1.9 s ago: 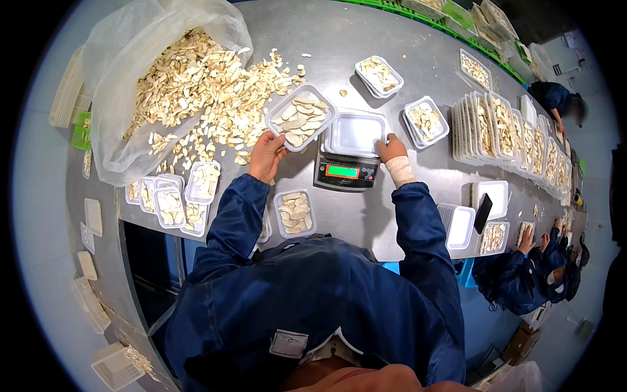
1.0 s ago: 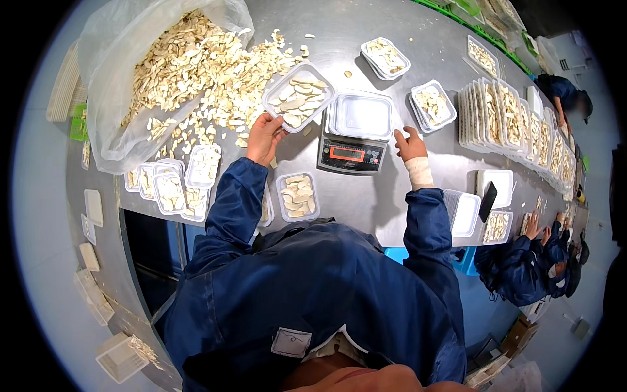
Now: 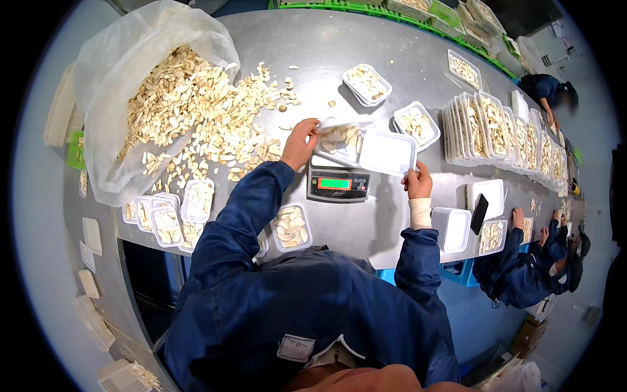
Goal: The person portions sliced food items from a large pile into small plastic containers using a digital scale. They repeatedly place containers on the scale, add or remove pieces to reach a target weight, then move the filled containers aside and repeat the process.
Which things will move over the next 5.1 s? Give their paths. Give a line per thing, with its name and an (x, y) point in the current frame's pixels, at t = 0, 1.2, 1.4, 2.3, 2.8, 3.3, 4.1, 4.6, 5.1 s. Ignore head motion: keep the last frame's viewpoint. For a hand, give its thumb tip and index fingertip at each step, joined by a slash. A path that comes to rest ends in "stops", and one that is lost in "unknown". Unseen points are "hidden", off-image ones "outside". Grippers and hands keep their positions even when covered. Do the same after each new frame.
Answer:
clear plastic container: (342, 135) (388, 230) stops
white plastic container: (388, 154) (431, 168) (392, 153) (349, 148) stops
handful of pale dried slices: hidden hidden hidden (247, 119) (252, 132) (240, 138) (232, 115) (277, 108) (353, 138)
left hand: (317, 136)/(317, 127) (329, 164)/(333, 158) (325, 168)/(329, 160) (226, 131)/(219, 116) (240, 152)/(224, 134) (223, 136)/(233, 128) (214, 114)/(224, 104) (262, 104)/(270, 99) (350, 128)/(349, 123)
right hand: (411, 171)/(412, 162) (446, 194)/(449, 186) (414, 176)/(415, 167) (310, 107)/(307, 96) (275, 125)/(272, 99) (248, 136)/(244, 116) (234, 122)/(230, 103) (284, 118)/(281, 97) (364, 145)/(361, 130)

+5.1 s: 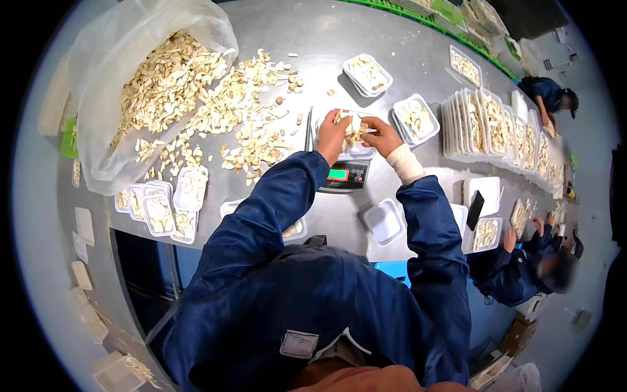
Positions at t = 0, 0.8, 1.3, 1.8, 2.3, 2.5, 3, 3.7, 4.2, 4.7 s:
handful of pale dried slices: (351, 127) (315, 121) (224, 138) (230, 137) (330, 136) (327, 130) (326, 128) (320, 124) (246, 132) (227, 142)
left hand: (348, 117)/(347, 112) (311, 108)/(317, 109) (218, 134)/(225, 127) (224, 135)/(230, 127) (325, 132)/(328, 131) (330, 128)/(334, 127) (335, 127)/(339, 123) (326, 132)/(334, 118) (242, 119)/(246, 118) (215, 133)/(219, 131)
right hand: (362, 135)/(360, 120) (389, 167)/(390, 155) (395, 176)/(395, 165) (394, 177)/(395, 167) (392, 179)/(392, 170) (395, 183)/(395, 174) stops

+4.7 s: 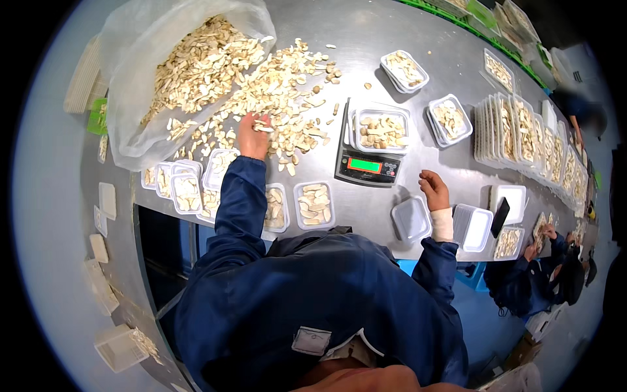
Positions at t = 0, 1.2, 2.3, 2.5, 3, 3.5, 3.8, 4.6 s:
clear plastic container: (411, 219) (411, 219) (411, 219) (411, 219) (411, 219) (411, 219) (411, 219) (386, 231)
white plastic container: (382, 130) (382, 130) (394, 118) (443, 78) (433, 55) (414, 64) (426, 61) (426, 61)
clear plastic container: (376, 129) (376, 129) (391, 122) (440, 81) (431, 58) (412, 66) (425, 64) (425, 64)
left hand: (250, 116)/(254, 114) (332, 133)/(332, 124) (349, 127)/(346, 117) (350, 136)/(349, 128) (346, 167)/(347, 157) (345, 173)/(345, 163) (346, 181)/(348, 169) (372, 220)/(373, 206)
right hand: (423, 182)/(422, 174) (419, 156)/(416, 149) (415, 139)/(413, 137) (456, 103)/(454, 104) (437, 76)/(436, 78) (421, 85)/(421, 88) (444, 95)/(444, 89) (412, 226)/(413, 218)

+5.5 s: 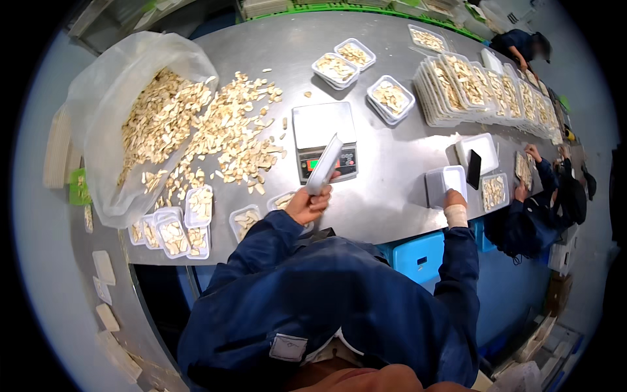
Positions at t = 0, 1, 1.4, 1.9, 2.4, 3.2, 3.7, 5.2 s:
clear plastic container: (324, 165) (311, 130) stops
white plastic container: (454, 184) (332, 129) (330, 128) stops
clear plastic container: (286, 207) (286, 207) (286, 207) (286, 207) (286, 207) (302, 212) (287, 195) (254, 152)
left hand: (321, 183)/(335, 177) (294, 145)/(288, 133) (302, 144)/(285, 133) (297, 145)/(282, 132) (257, 180)/(241, 170) (278, 207)/(279, 202) (264, 200)/(270, 193) (256, 174)/(257, 163)
right hand: (448, 196)/(449, 195) (340, 150)/(334, 145) (337, 149)/(330, 141) (335, 151)/(327, 142) (326, 207)/(324, 200) (327, 204)/(326, 197) (359, 160)/(363, 154) (356, 144)/(358, 141)

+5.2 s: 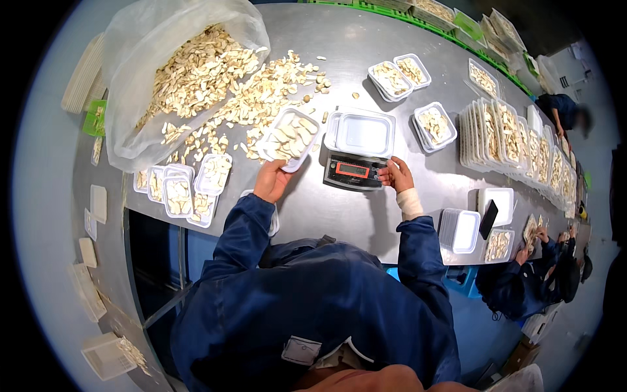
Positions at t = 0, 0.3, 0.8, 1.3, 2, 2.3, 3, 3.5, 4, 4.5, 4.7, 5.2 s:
white plastic container: (365, 134) (365, 134) (367, 136) (373, 135) (400, 148) (399, 147) (440, 165) (382, 139) (358, 141) stops
clear plastic container: (289, 138) (292, 134) (309, 120) (323, 109) (356, 113) (329, 97) (388, 235) stops
handful of pale dried slices: hidden hidden hidden hidden hidden hidden hidden hidden (270, 122) (278, 114) (277, 139) (280, 150)
left hand: (284, 160)/(287, 149) (287, 157)/(290, 145) (305, 145)/(303, 128) (317, 131)/(315, 115) (331, 126)/(336, 113) (317, 123)/(318, 110) (368, 169)/(365, 146) (335, 152)/(335, 135) (287, 161)/(290, 140) (278, 128)/(277, 108) (273, 148)/(270, 126) (266, 168)/(258, 136)
right hand: (389, 161)/(391, 158) (388, 157)/(388, 155) (387, 154)/(388, 151) (396, 148)/(401, 149) (421, 168)/(424, 169) (422, 168)/(425, 169) (455, 192)/(456, 194) (406, 163)/(408, 163) (406, 163)/(405, 162) (395, 182)/(393, 182) (349, 205)/(347, 201) (300, 174)/(313, 148)

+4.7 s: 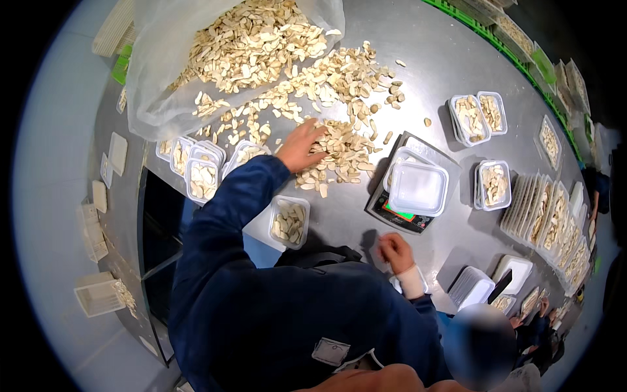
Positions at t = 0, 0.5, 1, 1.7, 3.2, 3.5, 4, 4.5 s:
handful of pale dried slices: (329, 150) (327, 159) (326, 160) (325, 169) (425, 192) stops
left hand: (321, 156)/(324, 129) (307, 172)/(307, 135) (324, 175)/(328, 147) (322, 178)/(326, 152) (333, 148)/(337, 133) (329, 151)/(331, 130) (328, 142)/(331, 123) (405, 168)/(410, 161)
right hand: (384, 243)/(383, 236) (342, 189)/(364, 164) (330, 175)/(338, 151) (331, 179)/(337, 153) (438, 223)/(441, 214) (430, 213)/(431, 201) (437, 177)/(443, 178) (461, 195)/(462, 191)

